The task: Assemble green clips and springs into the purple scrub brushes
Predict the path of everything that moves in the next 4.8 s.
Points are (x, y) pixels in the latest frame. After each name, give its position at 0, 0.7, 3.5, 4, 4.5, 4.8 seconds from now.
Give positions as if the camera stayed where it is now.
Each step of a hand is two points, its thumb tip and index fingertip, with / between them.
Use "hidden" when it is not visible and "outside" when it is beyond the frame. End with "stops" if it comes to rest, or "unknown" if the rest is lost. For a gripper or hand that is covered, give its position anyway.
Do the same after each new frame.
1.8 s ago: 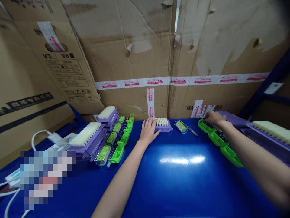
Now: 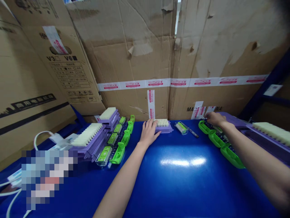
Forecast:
right hand: (208, 120)/(205, 117) (206, 119)/(204, 117) (204, 113)/(202, 110) (206, 115)/(205, 114) (209, 115)/(210, 115) (205, 113)/(204, 113)

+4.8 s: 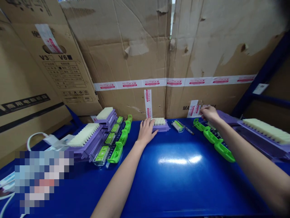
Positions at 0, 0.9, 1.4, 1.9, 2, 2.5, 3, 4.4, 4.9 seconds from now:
metal coil spring: (201, 107) (171, 125) (165, 125) (166, 127) (166, 127) (166, 127) (167, 128) (166, 121) (167, 122)
small flat green clip: (179, 125) (179, 125) (179, 125) (179, 125) (178, 124) (177, 121) (176, 122) (179, 121) (163, 132)
purple scrub brush: (159, 124) (155, 122) (150, 120) (151, 118) stops
left hand: (157, 130)/(155, 120) (155, 128)/(150, 119) (149, 125)/(140, 119) (150, 127)/(148, 122) (152, 126)/(150, 122) (162, 135)/(161, 128) (161, 134)/(161, 128) (158, 129)/(157, 128) (160, 128)/(159, 123)
right hand: (200, 111)/(199, 111) (172, 126)/(172, 118) (169, 130)/(168, 120) (167, 130)/(167, 125) (169, 127)/(170, 124) (176, 125)/(176, 124) (180, 126)/(176, 123) (182, 121)/(179, 118) (165, 127)/(163, 121)

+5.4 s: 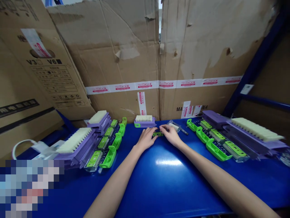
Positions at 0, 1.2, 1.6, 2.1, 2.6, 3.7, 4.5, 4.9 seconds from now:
metal coil spring: (164, 127) (166, 130) stops
small flat green clip: (158, 134) (154, 123) (154, 127) (154, 127) stops
left hand: (157, 136)/(158, 129) (154, 125)/(155, 129) (156, 127)/(155, 123) (157, 129)/(154, 122) (157, 130)/(156, 124) (156, 133)/(155, 122) (155, 133)/(157, 124) (155, 132)/(157, 126)
right hand: (160, 127)/(158, 128) (158, 129)/(156, 126) (158, 130)/(157, 126) (159, 131)/(157, 127) (159, 130)/(158, 127) (157, 134)/(156, 127) (158, 133)/(156, 128) (158, 132)/(156, 128)

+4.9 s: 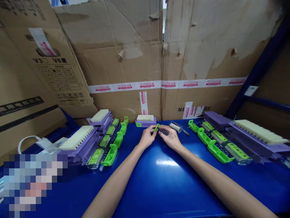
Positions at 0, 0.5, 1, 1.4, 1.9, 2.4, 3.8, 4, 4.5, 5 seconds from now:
small flat green clip: (156, 128) (156, 130) (156, 131) (156, 131) (156, 132) (156, 133) stops

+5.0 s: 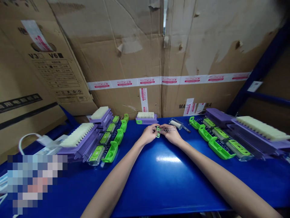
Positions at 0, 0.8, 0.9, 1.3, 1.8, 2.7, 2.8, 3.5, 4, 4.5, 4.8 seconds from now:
metal coil spring: (167, 128) (167, 133) (167, 134) (162, 128) (166, 129) (169, 125) (170, 125) (156, 121) stops
clear plastic container: (176, 125) (176, 125) (176, 125) (176, 125) (176, 125) (176, 125) (176, 125) (174, 124) (173, 123) (168, 125) (169, 124)
left hand: (158, 132)/(161, 126) (159, 135)/(162, 128) (160, 135)/(162, 127) (161, 135)/(159, 124) (160, 135)/(159, 122) (159, 131)/(158, 128) (159, 131)/(158, 127) (160, 132)/(152, 127) (160, 132)/(154, 127) (156, 130)/(154, 125) (153, 132)/(156, 127)
right hand: (159, 130)/(158, 129) (159, 132)/(160, 131) (159, 132)/(159, 130) (160, 132)/(157, 127) (159, 130)/(157, 126) (158, 126)/(161, 124) (158, 126)/(161, 124) (169, 125)/(167, 120) (172, 125)/(171, 122) (169, 127)/(166, 123) (172, 126)/(168, 121)

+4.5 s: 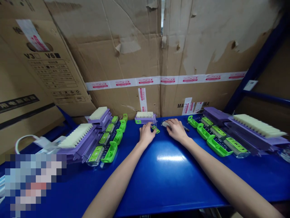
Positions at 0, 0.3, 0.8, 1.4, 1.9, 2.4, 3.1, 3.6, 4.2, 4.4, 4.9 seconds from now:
metal coil spring: (154, 121) (155, 120) (152, 127) (150, 126) (150, 126) (149, 124) (147, 126) (147, 126) (147, 124) (148, 123) (156, 124)
small flat green clip: (155, 129) (156, 129) (154, 131) (153, 130) (153, 130) (152, 130) (149, 133) (149, 132) (150, 129) (152, 128) (161, 129)
left hand: (155, 129)/(153, 124) (153, 131)/(155, 126) (156, 130)/(154, 128) (154, 129)/(152, 123) (153, 129)/(152, 123) (152, 123)/(150, 122) (151, 121)/(148, 122) (152, 125)/(148, 120) (152, 124)/(149, 122) (153, 122)/(150, 122) (156, 122)/(156, 121)
right hand: (168, 126)/(165, 122) (171, 125)/(167, 120) (169, 126)/(166, 121) (169, 126)/(165, 122) (168, 126)/(165, 123) (166, 126)/(166, 121) (168, 127)/(167, 121) (169, 127)/(165, 122) (169, 127)/(165, 122) (165, 127)/(164, 121) (158, 128)/(158, 121)

